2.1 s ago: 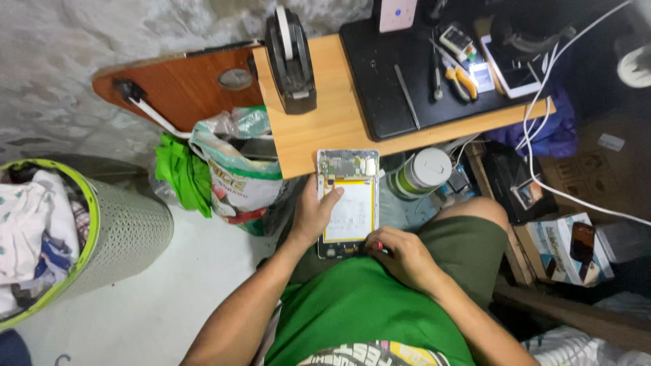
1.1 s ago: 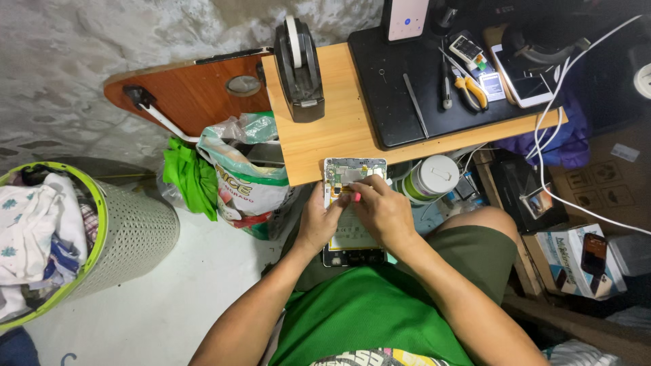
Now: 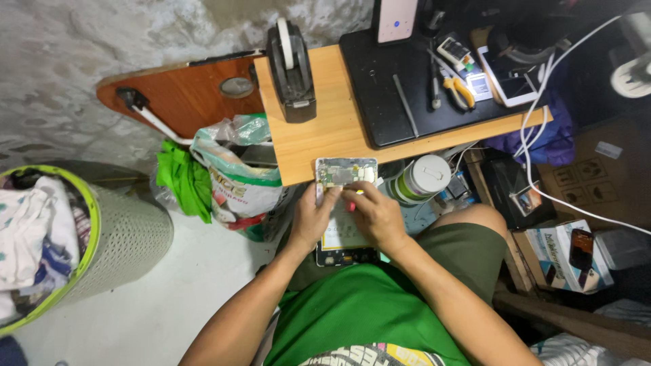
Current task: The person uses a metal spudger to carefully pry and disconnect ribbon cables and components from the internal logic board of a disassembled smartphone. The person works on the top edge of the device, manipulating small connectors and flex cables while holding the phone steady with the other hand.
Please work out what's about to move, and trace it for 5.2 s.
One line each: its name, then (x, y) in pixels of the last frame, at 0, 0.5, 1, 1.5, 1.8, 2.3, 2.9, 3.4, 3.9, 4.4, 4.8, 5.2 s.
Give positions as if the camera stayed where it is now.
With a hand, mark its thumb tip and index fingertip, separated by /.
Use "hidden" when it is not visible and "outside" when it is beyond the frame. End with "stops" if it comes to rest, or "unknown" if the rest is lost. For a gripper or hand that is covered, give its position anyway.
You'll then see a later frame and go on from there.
red-capped precision screwdriver: (349, 202) (436, 188) (412, 131) (370, 128) (336, 105) (336, 117) stops
flat metal spudger: (406, 105) (406, 105) (406, 105) (406, 105) (406, 105) (406, 105) (423, 136) (424, 174) (421, 173) (417, 172) (404, 175) (402, 173)
right hand: (355, 207)/(343, 192) (449, 171)/(420, 178) (405, 138)/(403, 139) (371, 137)/(372, 124) (333, 112)/(340, 109) (373, 102)/(372, 90) (407, 143)/(412, 136) (405, 181)/(405, 174) (402, 181)/(403, 172) (401, 178)/(400, 171) (398, 180)/(395, 175) (397, 180)/(394, 174)

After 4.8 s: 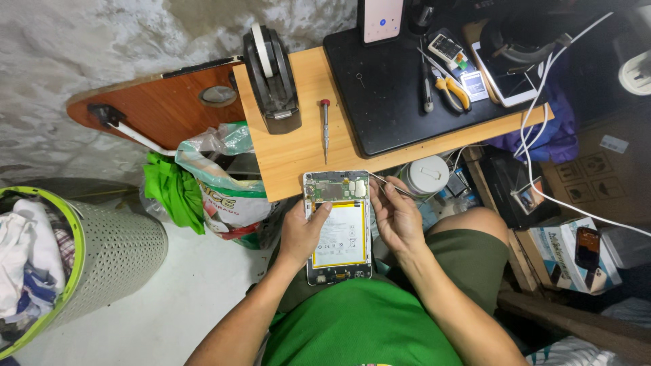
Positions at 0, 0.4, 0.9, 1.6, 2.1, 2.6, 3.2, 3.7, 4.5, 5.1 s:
flat metal spudger: (395, 188) (393, 185) (433, 172) (367, 171) (219, 171) (254, 154) (405, 194) (402, 190) (385, 173) (384, 175)
black plastic cover strip: (337, 176) (337, 176) (340, 187) (340, 184) (265, 167) hidden hidden hidden hidden hidden
right hand: (391, 186)/(388, 180) (391, 186)/(387, 179) (423, 172)/(411, 173) (365, 180)/(363, 167) (289, 167)/(284, 154) (319, 147)/(321, 138) (414, 190)/(400, 194) (399, 192)/(390, 194) (369, 184)/(369, 180) (372, 182)/(369, 178)

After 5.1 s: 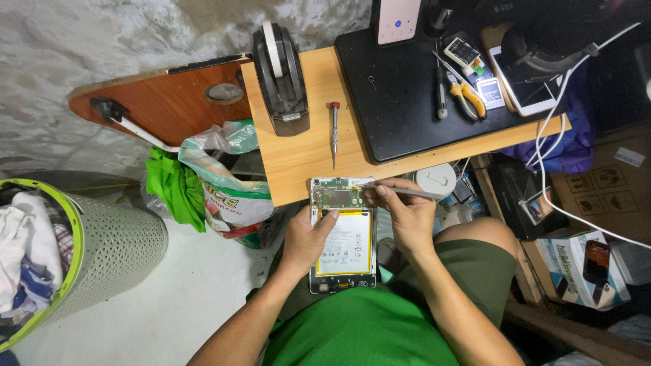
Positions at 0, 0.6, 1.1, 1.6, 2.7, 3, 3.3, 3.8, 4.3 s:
flat metal spudger: (401, 190) (404, 192) (400, 198) (383, 218) (393, 225) (394, 225) (395, 212) (388, 220) (397, 212)
right hand: (382, 188)/(378, 183) (384, 190)/(381, 184) (380, 197)/(378, 189) (368, 212)/(370, 202) (371, 213)/(370, 203) (373, 213)/(369, 205) (377, 208)/(373, 199) (371, 214)/(370, 204) (380, 201)/(379, 193)

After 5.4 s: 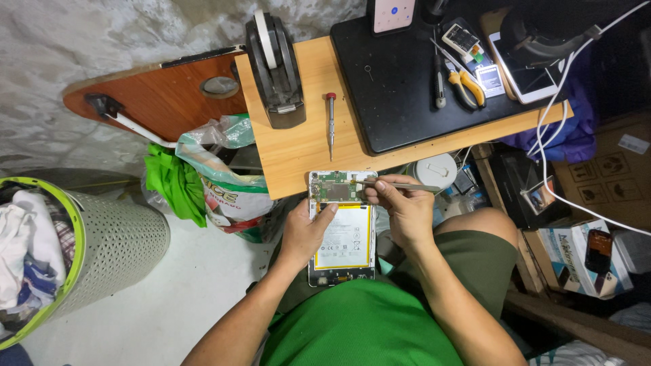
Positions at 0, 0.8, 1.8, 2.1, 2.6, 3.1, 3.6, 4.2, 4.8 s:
flat metal spudger: (400, 185) (398, 185) (367, 185) (363, 182) (351, 200) (351, 201) (371, 162) (419, 97) (444, 95)
small camera module with flex cable: (354, 185) (354, 184) (353, 180) (354, 177) (354, 178) (354, 176) (358, 159) (403, 106) (414, 85)
right hand: (381, 184)/(380, 177) (382, 183)/(380, 177) (359, 187)/(359, 176) (358, 182)/(359, 175) (357, 184)/(360, 175) (358, 186)/(358, 169) (370, 165)/(370, 156) (412, 106)/(416, 102) (439, 93)/(442, 79)

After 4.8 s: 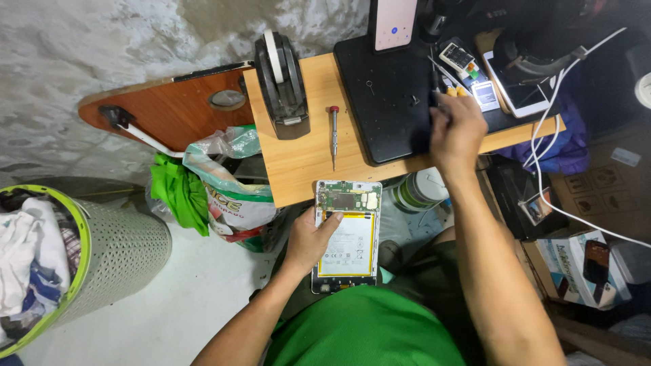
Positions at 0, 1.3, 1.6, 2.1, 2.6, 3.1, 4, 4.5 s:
flat metal spudger: (440, 110) (333, 194) (317, 198) (347, 172) (252, 145) (391, 176) (347, 236) (340, 242)
left hand: (340, 215)/(340, 212) (336, 218)/(332, 213) (335, 218)/(330, 215) (336, 218)/(334, 215) (338, 217)/(335, 208) (336, 216)/(334, 211) (334, 218)/(326, 208) (331, 218)/(325, 206)
right hand: (436, 108)/(439, 95) (335, 204)/(333, 191) (321, 201)/(321, 190) (340, 182)/(343, 180) (245, 151)/(251, 148) (385, 171)/(365, 177) (331, 225)/(328, 214) (337, 232)/(323, 213)

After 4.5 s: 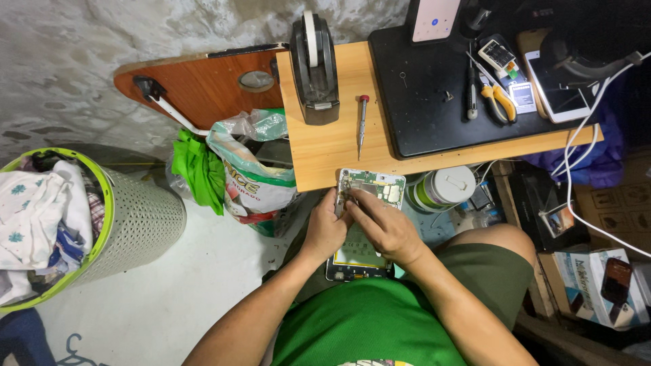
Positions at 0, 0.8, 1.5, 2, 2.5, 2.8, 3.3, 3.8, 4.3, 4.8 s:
flat metal spudger: (366, 229) (410, 187) (350, 203) (352, 202) (351, 203) (390, 178) (433, 199) (402, 179) (400, 159) (449, 190)
right hand: (363, 219)/(351, 198) (391, 195)/(395, 193) (355, 187)/(353, 178) (354, 185)/(353, 174) (355, 184)/(352, 171) (389, 169)/(389, 165) (409, 198)/(406, 190) (387, 189)/(384, 178) (378, 172)/(386, 172) (439, 195)/(425, 196)

